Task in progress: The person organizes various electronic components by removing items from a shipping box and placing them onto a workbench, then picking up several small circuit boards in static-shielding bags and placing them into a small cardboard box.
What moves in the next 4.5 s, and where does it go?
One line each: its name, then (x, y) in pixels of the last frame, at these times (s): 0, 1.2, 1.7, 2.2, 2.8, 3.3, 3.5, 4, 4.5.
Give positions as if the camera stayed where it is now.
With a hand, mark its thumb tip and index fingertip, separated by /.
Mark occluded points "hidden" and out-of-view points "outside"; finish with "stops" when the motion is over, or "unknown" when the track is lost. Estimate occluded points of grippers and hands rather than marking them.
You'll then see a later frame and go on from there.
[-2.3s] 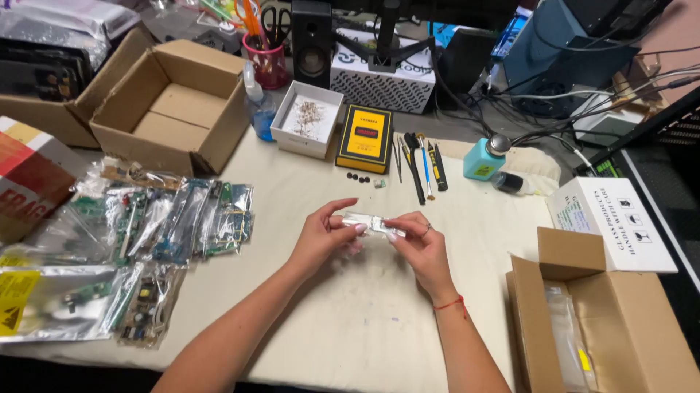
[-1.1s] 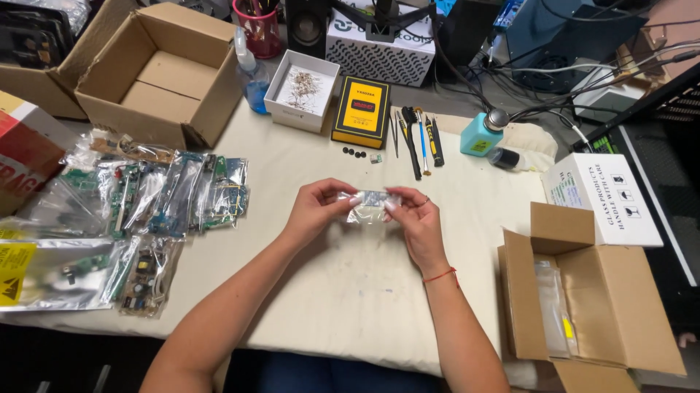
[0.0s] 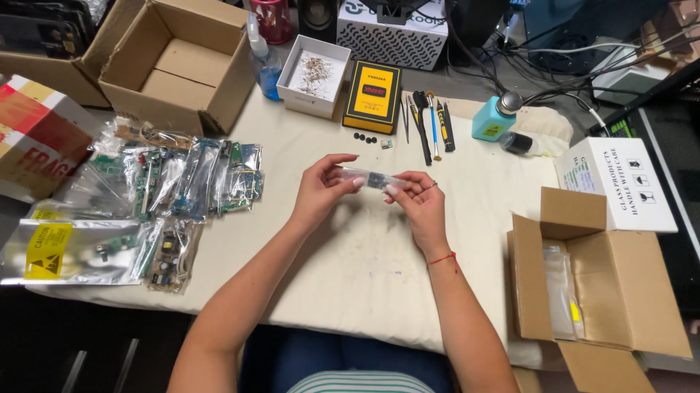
small circuit board wrapped in a clear bag: (372, 180) (128, 205) (129, 214) (124, 220) stops
silver anti-static bag with yellow caution label: (559, 289) (559, 289) (559, 289) (559, 289) (559, 289) (559, 289) (559, 289) (567, 292) (580, 282)
left hand: (362, 182)/(356, 157) (116, 201)/(95, 195) (116, 215)/(94, 206) (167, 192)/(160, 189) (369, 212)/(367, 208) (366, 217)/(367, 214) (368, 214)/(367, 210) (370, 214)/(369, 215) (372, 216)/(371, 218)
right hand: (388, 189)/(398, 176) (363, 212)/(366, 208) (360, 210)/(364, 206) (356, 212)/(357, 209) (376, 188)/(375, 190) (433, 223)/(432, 226) (573, 274)/(576, 269) (554, 282)/(553, 246) (605, 264)/(608, 265)

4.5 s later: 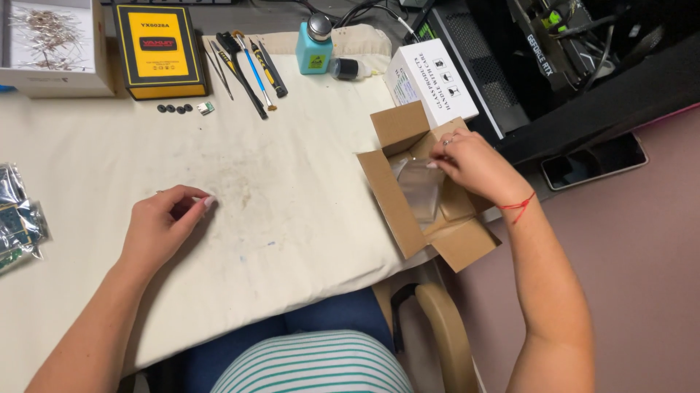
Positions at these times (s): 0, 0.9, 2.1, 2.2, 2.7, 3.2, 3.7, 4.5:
silver anti-static bag with yellow caution label: (419, 188) (378, 169) (168, 188) (164, 194) (161, 220) (153, 234) (175, 235) (130, 204)
left hand: (207, 203)/(208, 204) (206, 210)/(206, 202) (149, 193)/(122, 163) (153, 200)/(108, 159) (159, 207)/(152, 185) (150, 200)/(142, 199) (157, 203)/(160, 183) (138, 256)/(163, 224)
right hand: (432, 164)/(436, 163) (425, 149)/(418, 147) (206, 163)/(204, 167) (209, 167)/(199, 169) (193, 190)/(183, 196) (190, 201)/(179, 206) (171, 203)/(174, 203) (189, 181)/(192, 198)

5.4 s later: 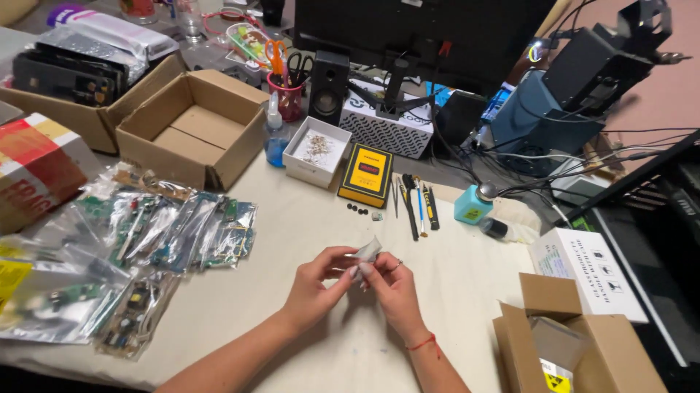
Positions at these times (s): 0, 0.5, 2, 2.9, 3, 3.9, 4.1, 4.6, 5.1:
silver anti-static bag with yellow caution label: (364, 260) (358, 264) (344, 259) (308, 263) (309, 263) (328, 268) (327, 266) (319, 247) (320, 248)
tiny green and silver circuit module: (376, 216) (376, 216) (376, 216) (376, 216) (376, 216) (376, 216) (371, 221) (372, 215) (325, 240)
left hand: (354, 272)/(356, 253) (350, 274)/(337, 279) (362, 301)/(358, 292) (334, 299)/(366, 261) (334, 298)/(366, 262) (337, 279)/(347, 238) (339, 279)/(345, 236) (342, 268)/(308, 204) (344, 273)/(317, 208)
right hand: (364, 266)/(368, 275) (362, 267)/(361, 275) (365, 271)/(359, 270) (344, 301)/(346, 290) (344, 304)/(346, 290) (367, 224)/(377, 211) (367, 226)/(375, 220) (365, 223)/(368, 209) (331, 249)/(326, 238)

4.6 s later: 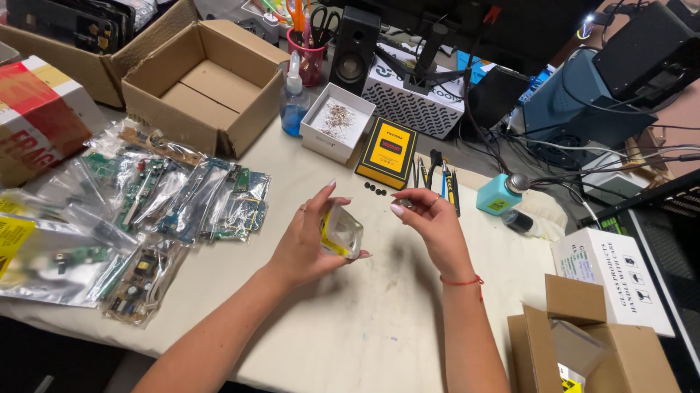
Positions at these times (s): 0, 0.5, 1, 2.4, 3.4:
silver anti-static bag with yellow caution label: (341, 231) (342, 231) (341, 229) (350, 253) (347, 252)
tiny green and silver circuit module: (404, 203) (358, 228) hidden hidden hidden
left hand: (364, 255)/(333, 184) (365, 260)/(342, 189) (362, 255)/(334, 187) (349, 225)/(349, 226) (341, 216)/(343, 225)
right hand: (391, 209)/(394, 194) (356, 236)/(352, 223) (343, 243)/(353, 215) (358, 233)/(359, 233) (368, 234)/(369, 238)

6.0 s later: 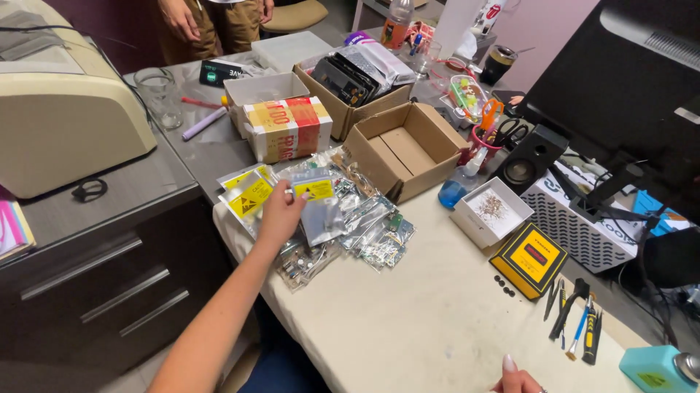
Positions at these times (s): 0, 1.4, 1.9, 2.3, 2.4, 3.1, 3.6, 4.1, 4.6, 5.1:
silver anti-static bag with yellow caution label: (318, 205) (265, 212) stops
small open cardboard box: outside outside outside outside outside outside outside outside outside (462, 372)
bunch of anti-static bags with white and yellow labels: outside outside outside outside outside outside outside outside outside (436, 364)
left hand: (306, 195)/(300, 193) (243, 212)/(229, 215) (250, 212)/(216, 182) (367, 257)/(366, 238) (388, 274)/(389, 260) (443, 333)/(444, 328) outside outside outside outside

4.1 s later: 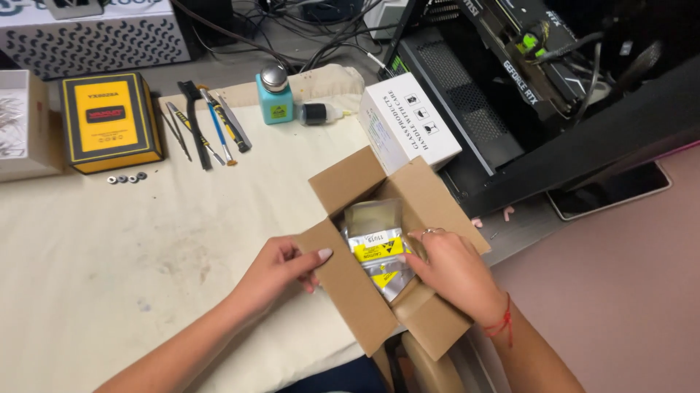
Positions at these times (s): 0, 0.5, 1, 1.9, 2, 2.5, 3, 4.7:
small open cardboard box: (388, 251) (216, 291) (119, 338) (102, 348) (103, 350) (94, 357) outside (164, 314)
bunch of anti-static bags with white and yellow labels: (377, 245) (194, 299) (68, 380) (65, 378) (55, 388) outside outside (413, 124)
left hand: (326, 256)/(326, 262) (190, 380)/outside outside outside outside outside outside (82, 373)/(23, 362)
right hand: (410, 255)/(412, 239) (245, 282)/(241, 263) (129, 345)/(135, 309) (140, 307)/(99, 310) (144, 328)/(90, 317) (71, 341)/(69, 328) (50, 364)/(46, 348) (425, 110)/(432, 90)

